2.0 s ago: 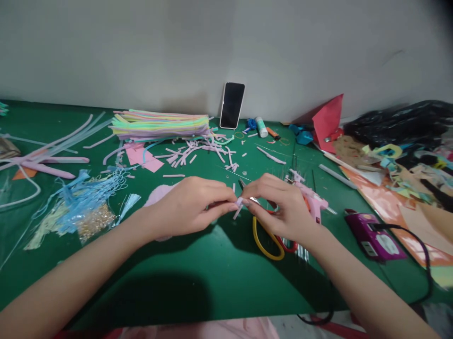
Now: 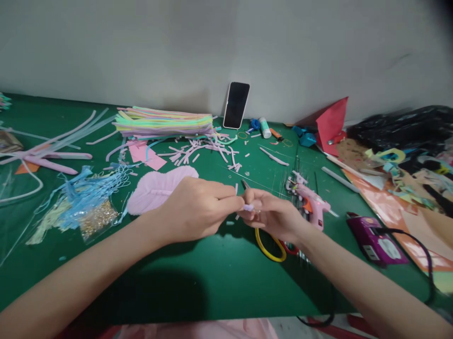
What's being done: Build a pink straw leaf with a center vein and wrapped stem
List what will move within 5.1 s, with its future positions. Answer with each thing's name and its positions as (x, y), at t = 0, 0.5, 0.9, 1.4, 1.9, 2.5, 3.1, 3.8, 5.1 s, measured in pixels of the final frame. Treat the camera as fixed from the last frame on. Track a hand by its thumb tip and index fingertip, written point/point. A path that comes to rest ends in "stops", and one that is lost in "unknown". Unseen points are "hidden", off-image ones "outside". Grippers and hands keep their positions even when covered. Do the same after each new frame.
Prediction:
pink pipe-cleaner leaf with wrapped stem: (161, 190) (157, 191) (155, 186) (162, 181) (159, 189) (158, 183) (158, 184) (156, 184) (182, 177)
left hand: (226, 203)/(230, 212) (228, 196)/(227, 202) (228, 193)/(223, 202) (230, 204)/(224, 209) (227, 200)/(226, 207) (230, 202)/(224, 207) (229, 203)/(223, 208) (225, 194)/(222, 203) (236, 234)/(230, 230)
right hand: (249, 207)/(253, 211) (253, 203)/(252, 195) (242, 198)/(243, 201) (236, 213)/(243, 218) (248, 210)/(242, 208) (243, 206)/(244, 213) (240, 204)/(243, 213) (252, 206)/(251, 201) (244, 192)/(230, 199)

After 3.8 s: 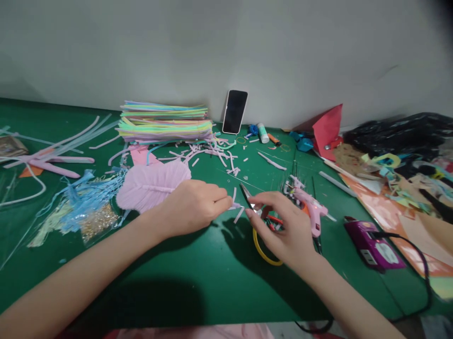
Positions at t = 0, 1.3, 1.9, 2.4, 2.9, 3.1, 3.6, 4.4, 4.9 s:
pink pipe-cleaner leaf with wrapped stem: (157, 187) (183, 181) (231, 155) (226, 158) (210, 171) stops
left hand: (223, 198)/(221, 207) (234, 237)/(228, 234) (203, 195)/(208, 195) (217, 211)/(214, 211) (196, 183)/(196, 184) (193, 184)/(194, 185) (198, 194)/(193, 170) (200, 193)/(201, 181) (206, 198)/(204, 198)
right hand: (250, 210)/(248, 205) (242, 196)/(228, 203) (228, 171)/(229, 167) (219, 175)/(219, 178) (215, 180)/(210, 184) (225, 176)/(219, 182) (224, 179)/(217, 184) (223, 178)/(217, 181) (226, 177)/(218, 180)

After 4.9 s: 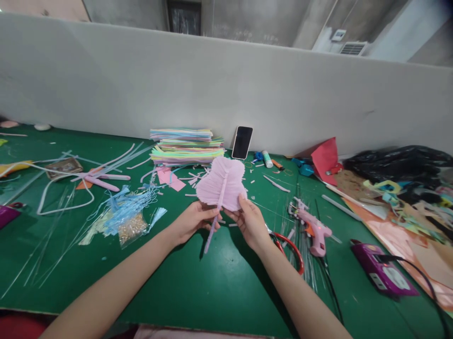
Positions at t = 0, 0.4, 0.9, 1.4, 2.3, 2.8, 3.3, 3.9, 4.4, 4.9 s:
pink pipe-cleaner leaf with wrapped stem: (222, 189) (225, 190) (225, 189) (237, 180) (206, 205) stops
long pink pipe cleaner: hidden hidden hidden hidden hidden hidden hidden (261, 142) (256, 161) (249, 188)
left hand: (222, 210)/(220, 212) (222, 209)/(219, 214) (220, 204)/(217, 210) (228, 217)/(225, 216) (200, 195)/(195, 194) (188, 164)/(186, 164) (212, 159)/(214, 154) (211, 159)/(215, 154) (234, 158)/(239, 146) (221, 207)/(217, 221)
right hand: (238, 194)/(232, 197) (230, 200)/(228, 199) (227, 203)/(225, 200) (240, 194)/(237, 195) (226, 182)/(228, 178) (222, 157)/(221, 154) (228, 154)/(223, 148) (289, 131)/(292, 127) unknown

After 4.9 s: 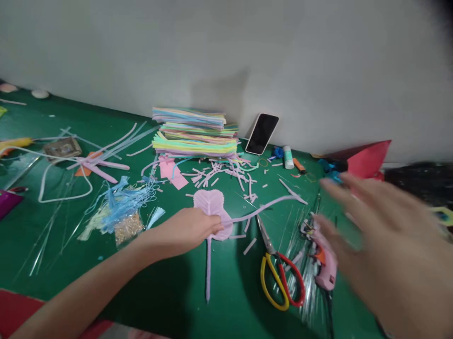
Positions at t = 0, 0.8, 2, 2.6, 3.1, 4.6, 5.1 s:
pink pipe-cleaner leaf with wrapped stem: (212, 215) (212, 215) (234, 203) (240, 191) (236, 191) (238, 222) (232, 233)
long pink pipe cleaner: (260, 209) (276, 266) (277, 242) (296, 256) (314, 255) (315, 254) (316, 251)
left hand: (223, 230)/(216, 241) (224, 234)/(210, 245) (222, 204)/(213, 192) (221, 198)/(221, 192) (231, 211)/(232, 194) (247, 198)/(241, 200) (249, 210)/(239, 206)

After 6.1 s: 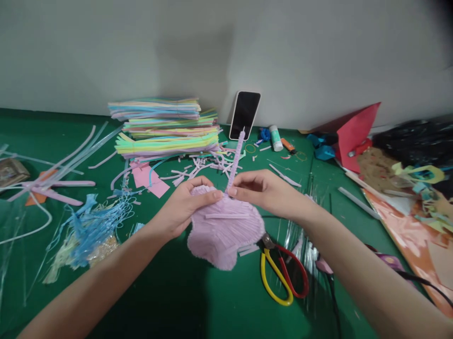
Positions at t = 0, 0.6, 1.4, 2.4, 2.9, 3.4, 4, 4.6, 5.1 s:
pink pipe-cleaner leaf with wrapped stem: (226, 226) (221, 220) (216, 230) (228, 280) (201, 238) (198, 238) (197, 237) (199, 252) (204, 248)
long pink pipe cleaner: (322, 264) (320, 263) (342, 182) (286, 167) (291, 191) (294, 230) (284, 224) (285, 224) (286, 217)
left hand: (224, 194)/(211, 192) (229, 198)/(225, 202) (223, 195)/(223, 204) (252, 250)/(246, 245) (212, 228)/(215, 216) (207, 225)/(210, 213) (206, 225)/(210, 215) (217, 240)/(217, 239) (222, 224)/(222, 224)
right hand: (226, 197)/(231, 199) (223, 192)/(228, 196) (244, 198)/(236, 204) (245, 225)/(244, 225) (240, 223)/(242, 224) (234, 225)/(229, 228) (227, 223)/(224, 224) (232, 236)/(228, 237) (236, 228)/(228, 227)

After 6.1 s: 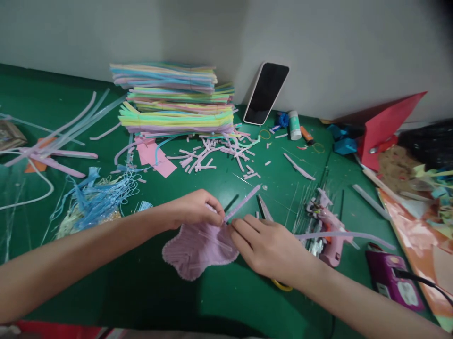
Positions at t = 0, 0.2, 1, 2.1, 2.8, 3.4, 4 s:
pink pipe-cleaner leaf with wrapped stem: (202, 245) (204, 248) (230, 305) (221, 299) (221, 301) (214, 298) (215, 282)
long pink pipe cleaner: (315, 235) (336, 214) (279, 209) (282, 215) (287, 230) (282, 226) (288, 226)
left hand: (222, 224)/(224, 224) (221, 229)/(225, 230) (245, 304)/(239, 268) (228, 276)/(235, 234) (228, 284)/(231, 234) (220, 274)/(221, 237) (219, 256)/(218, 228)
right hand: (238, 234)/(238, 238) (233, 232)/(234, 236) (245, 263)/(240, 257) (235, 264)/(228, 250) (232, 282)/(223, 274) (220, 269)/(216, 266) (221, 244)/(221, 250)

